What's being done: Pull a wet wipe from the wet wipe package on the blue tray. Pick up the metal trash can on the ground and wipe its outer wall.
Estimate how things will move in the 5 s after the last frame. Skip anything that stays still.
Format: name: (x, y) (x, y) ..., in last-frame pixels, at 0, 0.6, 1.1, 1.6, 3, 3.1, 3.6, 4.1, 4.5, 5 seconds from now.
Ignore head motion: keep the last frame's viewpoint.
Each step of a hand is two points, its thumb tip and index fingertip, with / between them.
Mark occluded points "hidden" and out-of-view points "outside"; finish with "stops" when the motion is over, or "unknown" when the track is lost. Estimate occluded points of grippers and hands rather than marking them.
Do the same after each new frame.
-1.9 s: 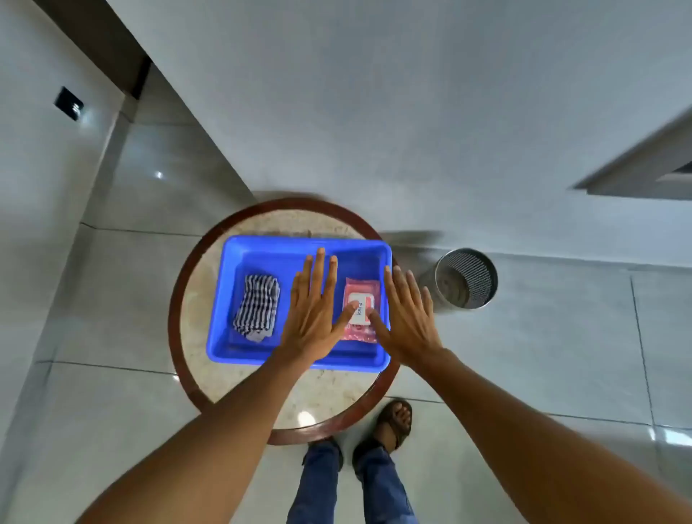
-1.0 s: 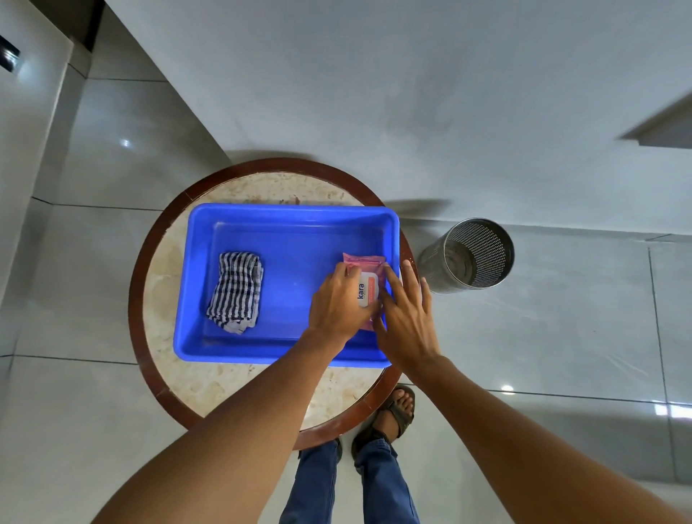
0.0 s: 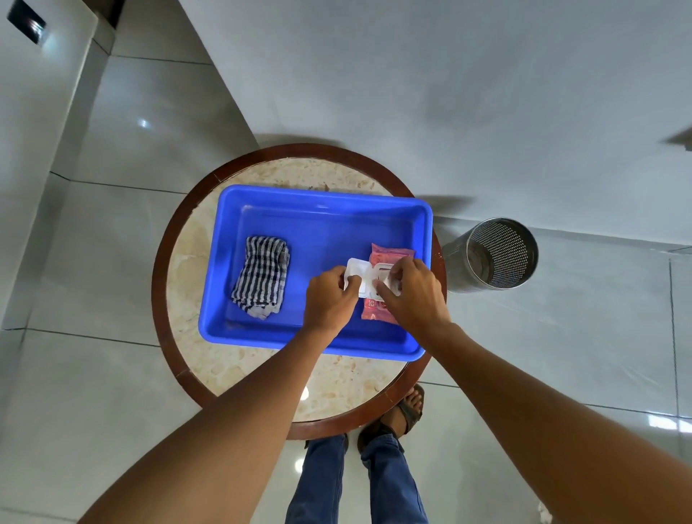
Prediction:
white wet wipe: hidden (397, 284) (432, 270) (429, 278) (551, 291) (565, 303) (551, 298) (549, 298) (575, 277) (557, 288)
perforated metal trash can: (492, 256) (492, 256) (492, 256) (492, 256) (492, 256) (492, 256) (492, 256) (498, 252) (512, 264) (530, 274)
left hand: (351, 276)/(349, 292) (356, 277)/(351, 293) (401, 285)/(396, 270) (407, 268)/(407, 266) (522, 278)/(515, 279) (524, 283)/(519, 285) (507, 288)/(494, 288) (517, 286)/(515, 286) (527, 267)/(524, 264) (556, 261)/(556, 255)
right hand: (380, 281)/(396, 276) (389, 281)/(396, 275) (446, 266)/(452, 262) (440, 277)/(439, 269) (556, 289)/(547, 287) (569, 299)/(563, 296) (557, 297)/(552, 298) (557, 298)/(550, 300) (580, 278)/(574, 273) (555, 293)/(557, 281)

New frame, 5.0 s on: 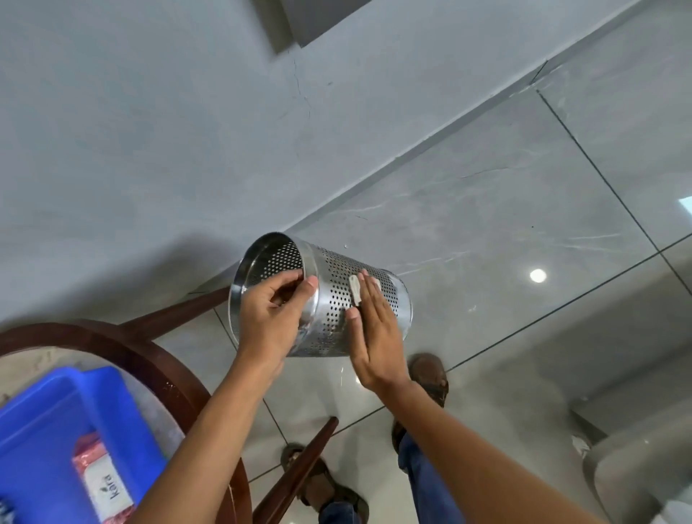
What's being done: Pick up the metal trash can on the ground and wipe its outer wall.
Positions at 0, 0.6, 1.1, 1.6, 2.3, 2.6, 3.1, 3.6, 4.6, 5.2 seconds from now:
white wet wipe: (361, 288) (314, 293) (373, 278) (319, 291) (337, 271) (325, 279) (387, 272) (341, 258) (353, 267) (344, 271)
perforated metal trash can: (319, 297) (284, 297) (292, 300) (305, 286) (282, 298) (288, 310) (292, 286) (280, 267) (291, 293) (315, 287)
left hand: (311, 280)/(307, 271) (276, 247)/(279, 254) (261, 235)/(253, 254) (261, 239)/(268, 251) (324, 309)/(317, 301) (304, 279)/(321, 278) (319, 289)/(322, 272) (320, 274)/(329, 272) (334, 298)/(329, 297) (325, 277)/(331, 275)
right hand: (354, 305)/(363, 274) (285, 343)/(312, 280) (360, 289)/(382, 265) (298, 333)/(318, 278) (325, 290)/(330, 256) (322, 307)/(319, 269) (387, 273)/(392, 263) (325, 284)/(339, 244) (353, 275)/(349, 249) (336, 306)/(333, 264)

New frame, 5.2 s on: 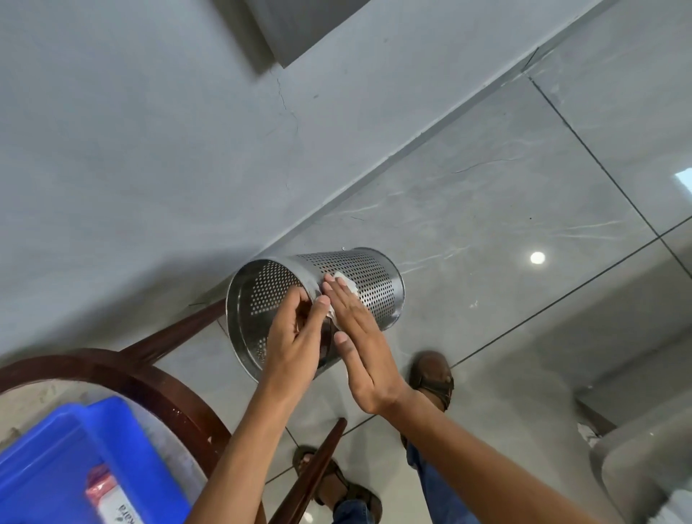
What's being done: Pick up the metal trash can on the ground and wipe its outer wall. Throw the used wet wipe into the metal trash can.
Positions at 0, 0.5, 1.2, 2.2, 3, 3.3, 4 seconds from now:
white wet wipe: (343, 287) (372, 264) (337, 280) (420, 301) (420, 295) (389, 294) (328, 313)
perforated metal trash can: (315, 306) (299, 308) (317, 310) (321, 283) (329, 288) stops
left hand: (324, 297)/(330, 294) (343, 329)/(336, 326) (337, 313)/(345, 285) (356, 319)/(354, 323) (345, 334)/(355, 328) (339, 296)/(355, 305) (316, 315)/(323, 308)
right hand: (337, 324)/(331, 281) (372, 268)/(372, 250) (344, 305)/(329, 269) (424, 296)/(427, 295) (420, 286)/(423, 284) (392, 293)/(389, 285) (327, 327)/(320, 313)

